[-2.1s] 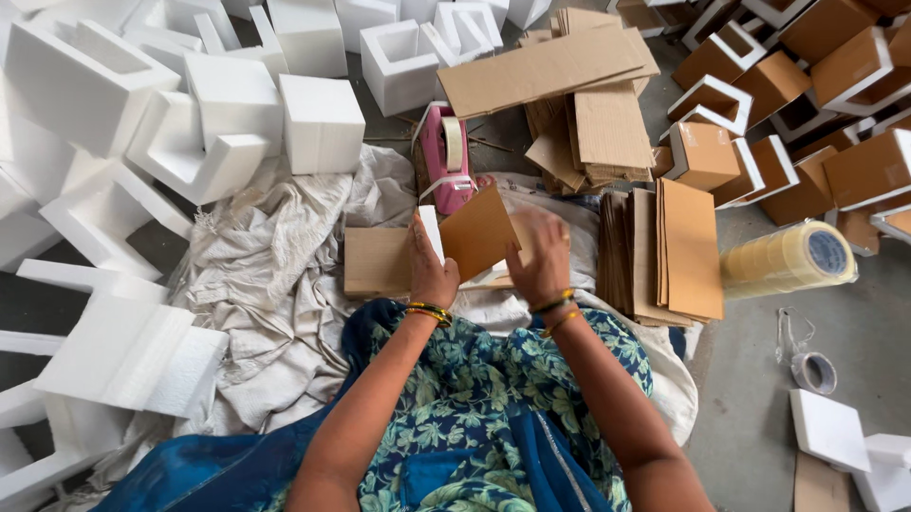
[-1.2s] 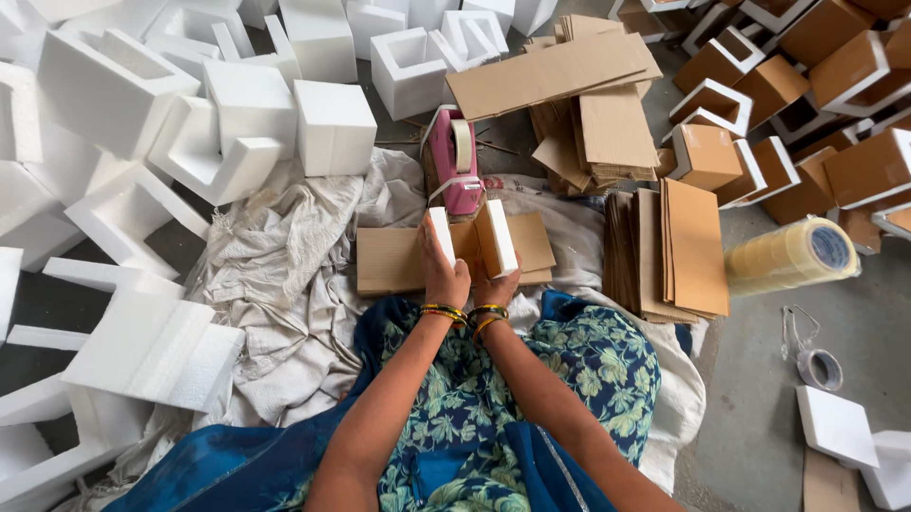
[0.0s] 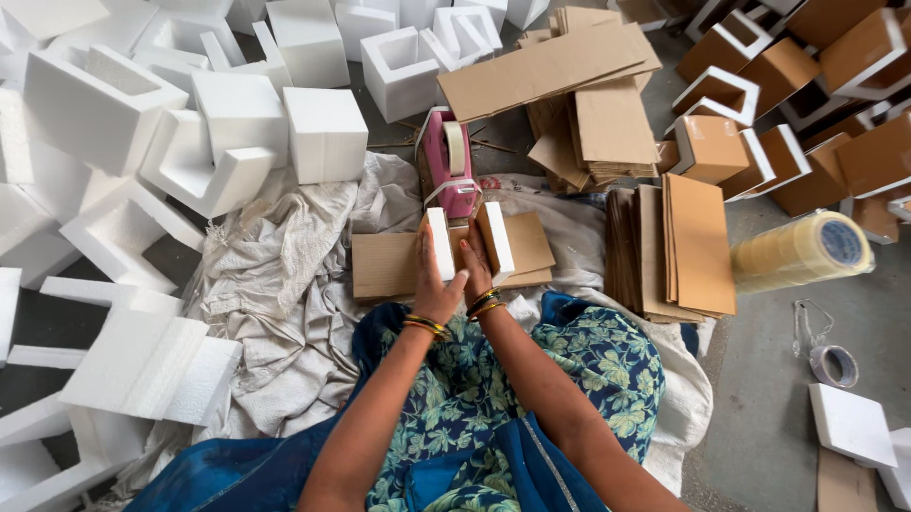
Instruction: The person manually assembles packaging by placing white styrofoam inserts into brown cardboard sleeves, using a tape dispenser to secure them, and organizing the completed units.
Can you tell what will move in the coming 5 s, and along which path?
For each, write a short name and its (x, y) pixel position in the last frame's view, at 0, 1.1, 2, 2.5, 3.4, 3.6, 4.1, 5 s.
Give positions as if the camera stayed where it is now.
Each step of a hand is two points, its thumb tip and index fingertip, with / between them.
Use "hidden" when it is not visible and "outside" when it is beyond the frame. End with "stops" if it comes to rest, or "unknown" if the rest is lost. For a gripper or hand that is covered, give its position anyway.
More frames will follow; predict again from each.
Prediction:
short brown cardboard liner: (470, 239) (471, 249) (468, 246) (465, 253) (464, 245) (460, 243) (458, 248) (458, 259)
left hand: (459, 266)/(422, 225) (453, 254)/(435, 202) (455, 234)/(439, 213) (448, 236)/(432, 212) (458, 247)/(418, 219) (445, 253)/(415, 217) (441, 252)/(412, 204) (436, 252)/(433, 197)
right hand: (464, 242)/(468, 217) (435, 291)/(449, 295) (442, 291)/(448, 278) (477, 273)/(494, 254) (473, 269)/(484, 261) (472, 267)/(488, 256) (533, 246)/(529, 240) (494, 263)/(502, 241)

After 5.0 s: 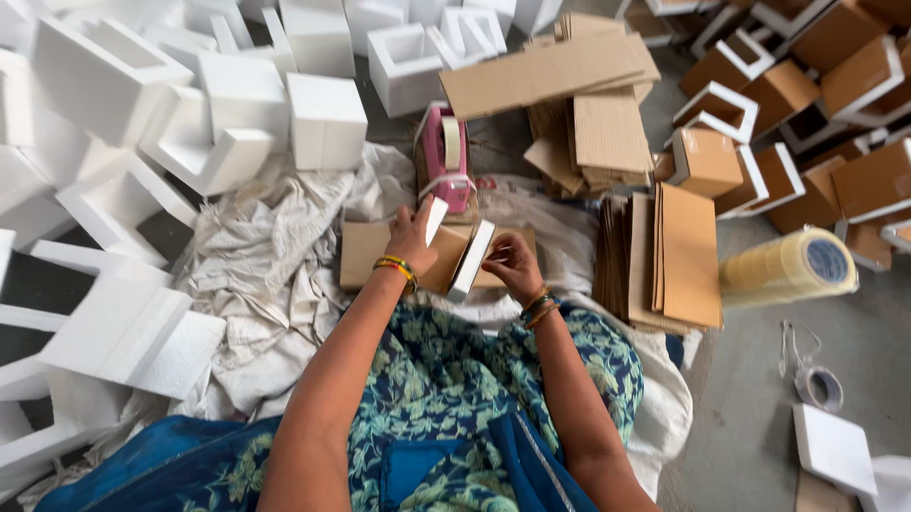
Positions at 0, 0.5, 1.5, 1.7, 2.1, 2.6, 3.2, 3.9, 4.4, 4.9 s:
white U-shaped styrofoam insert: (454, 245) (452, 243) (460, 256) (454, 258) (441, 262) (436, 258) (434, 256) (438, 263) stops
long brown cardboard strip: (438, 259) (438, 259) (457, 322) (453, 328) (444, 334) stops
left hand: (427, 248)/(426, 193) (440, 234)/(423, 194) (436, 240)/(439, 200) (436, 238)/(438, 210) (419, 224)/(410, 200) (405, 219)/(416, 208) (394, 220)/(411, 214) (436, 241)/(441, 209) (443, 243)/(445, 210) (434, 245)/(458, 204)
right hand: (484, 261)/(493, 240) (473, 276)/(472, 251) (475, 236)/(473, 216) (468, 239)/(469, 214) (457, 245)/(460, 213) (459, 226)/(451, 214) (452, 247)/(456, 214) (445, 251)/(446, 223) stops

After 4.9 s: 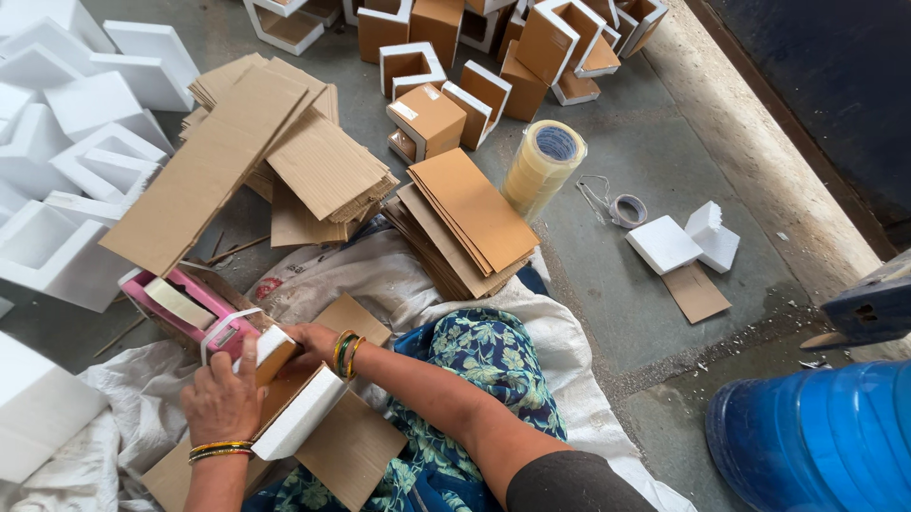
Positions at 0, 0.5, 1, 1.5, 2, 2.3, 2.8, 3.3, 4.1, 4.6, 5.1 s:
white U-shaped styrofoam insert: (282, 390) (279, 392) (296, 381) (292, 379) (276, 387) (283, 388) (276, 394) (278, 397) (297, 382) (286, 385) (302, 388)
short brown cardboard liner: (285, 381) (277, 383) (295, 376) (289, 376) (274, 385) (280, 381) (278, 387) (277, 389) (296, 375) (283, 382) (302, 388)
long brown cardboard strip: (344, 442) (340, 446) (342, 441) (339, 441) (325, 455) (330, 453) (325, 457) (324, 461) (340, 451) (334, 452) (355, 452)
left hand: (261, 388)/(246, 337) (250, 387)/(247, 338) (262, 374)/(244, 349) (256, 366)/(242, 347) (266, 368)/(240, 354) (264, 367)/(242, 350) (273, 367)/(237, 356) (270, 366)/(244, 360) (272, 377)/(240, 359) (251, 384)/(209, 355) (270, 389)/(248, 368)
right hand: (282, 377)/(264, 350) (292, 363)/(270, 344) (301, 356)/(279, 344) (301, 349)/(289, 346) (230, 297)/(231, 301) (269, 310)/(269, 312) (294, 342)/(296, 343) (259, 309)/(261, 317) (295, 334)/(293, 331) (292, 356)/(276, 345) (282, 383)/(251, 344)

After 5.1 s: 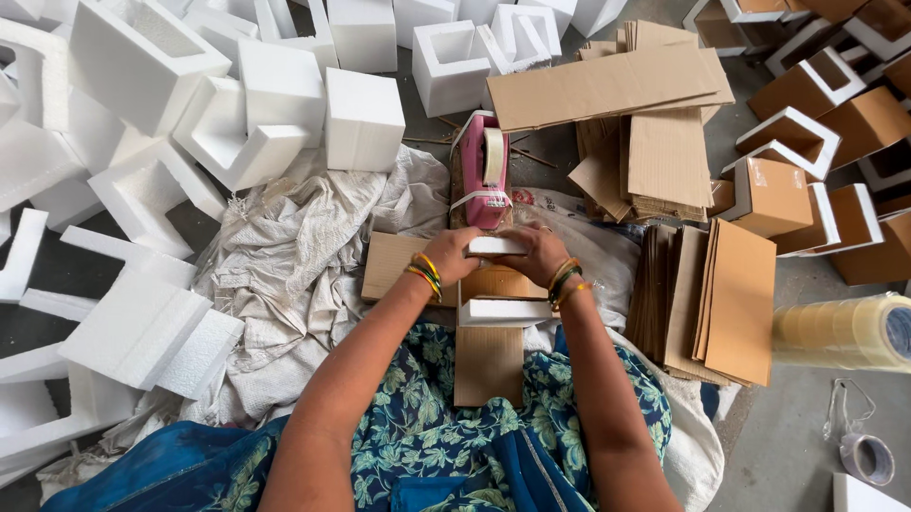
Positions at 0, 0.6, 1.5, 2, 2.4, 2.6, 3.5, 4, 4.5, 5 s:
white U-shaped styrofoam insert: (500, 282) (501, 287) (508, 293) (513, 288) (515, 290) (515, 290) (516, 414) (550, 359) (538, 338) (531, 352)
short brown cardboard liner: (500, 282) (498, 284) (505, 290) (509, 285) (512, 287) (512, 285) (527, 411) (607, 378) (530, 389) (518, 351)
long brown cardboard strip: (488, 357) (486, 358) (489, 365) (490, 360) (493, 358) (489, 355) (536, 370) (506, 308) (535, 212) (540, 306)
left hand: (480, 261)/(482, 234) (494, 203)/(491, 198) (483, 275)/(465, 223) (494, 223)/(491, 225) (496, 243)/(486, 233) (486, 243)/(482, 236) (536, 341)/(550, 288) (419, 234)/(408, 182) (511, 312)/(515, 273) (506, 318)/(512, 275)
right hand: (498, 266)/(506, 222) (498, 267)/(505, 240) (508, 270)/(511, 242) (512, 270)/(516, 243) (515, 271)/(519, 247) (520, 272)/(524, 248) (546, 359)/(552, 298) (626, 349)/(608, 314) (582, 333)/(572, 311) (564, 329)/(561, 287)

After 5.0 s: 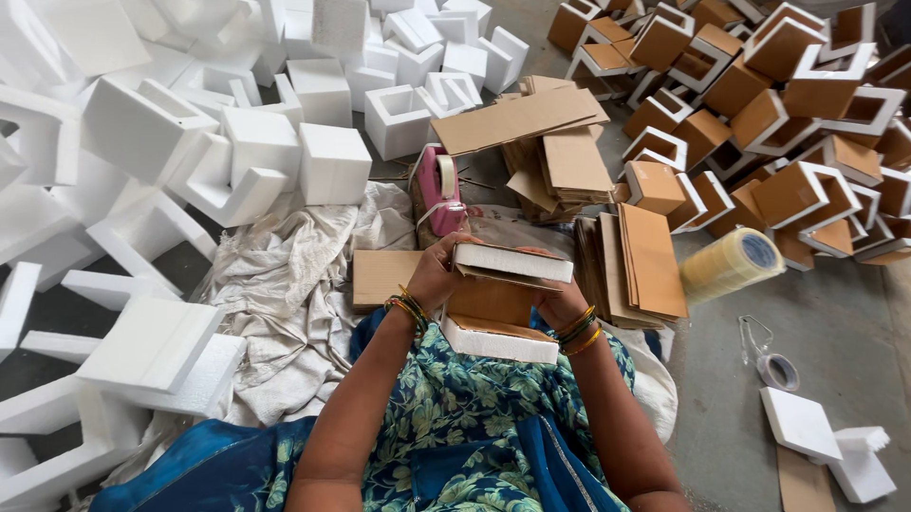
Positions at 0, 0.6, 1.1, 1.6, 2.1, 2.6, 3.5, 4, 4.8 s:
white U-shaped styrofoam insert: (505, 302) (479, 291) (459, 287) (461, 284) (460, 277) (458, 272) (449, 277) stops
short brown cardboard liner: (495, 303) (470, 293) (458, 286) (457, 285) (461, 275) (459, 273) (451, 273) stops
long brown cardboard strip: (505, 263) (476, 248) (464, 322) (465, 320) (463, 313) (457, 306) stops
left hand: (481, 276)/(480, 242) (461, 273)/(452, 247) (448, 281)/(423, 250) (448, 249)/(424, 215) (443, 241)/(438, 231) (462, 257)/(452, 227) (445, 245)/(451, 231) (461, 257)/(447, 236) (453, 256)/(445, 238)
right hand: (527, 276)/(518, 249) (491, 266)/(483, 258) (464, 273)/(464, 254) (464, 280)/(461, 259) (480, 270)/(478, 215) (468, 257)/(466, 234) (457, 198)/(456, 203) (469, 267)/(466, 267) (455, 227)/(454, 229)

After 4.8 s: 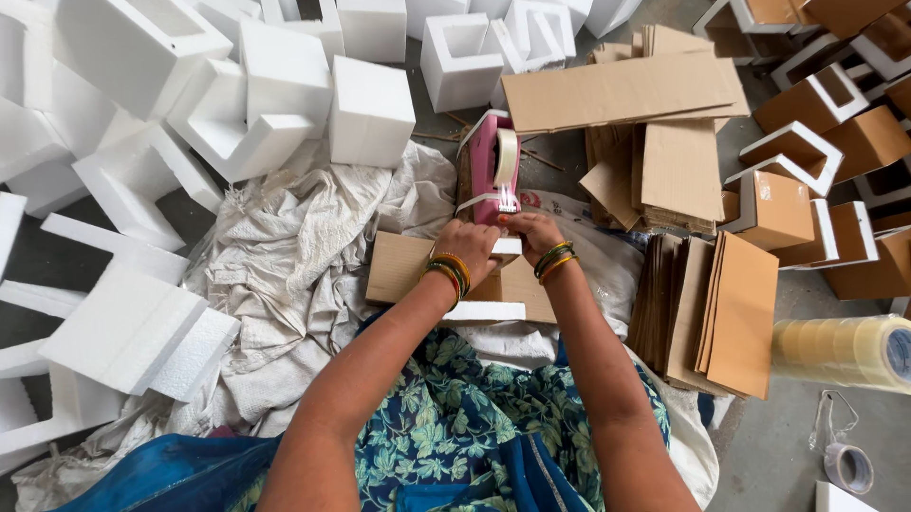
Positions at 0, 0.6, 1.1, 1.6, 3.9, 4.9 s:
white U-shaped styrofoam insert: (487, 284) (491, 284) (501, 281) (503, 279) (505, 284) (526, 312)
short brown cardboard liner: (488, 286) (496, 279) (500, 283) (503, 282) (508, 284) (523, 310)
long brown cardboard strip: (484, 321) (490, 323) (475, 324) hidden hidden (518, 355)
left hand: (495, 265)/(490, 243) (508, 253)/(493, 229) (493, 271)/(505, 234) (506, 244)/(516, 221) (532, 215)/(525, 219) (504, 242)/(501, 244)
right hand: (506, 220)/(504, 220) (501, 254)/(504, 231) (483, 276)/(478, 268) (474, 283)/(473, 266) unknown

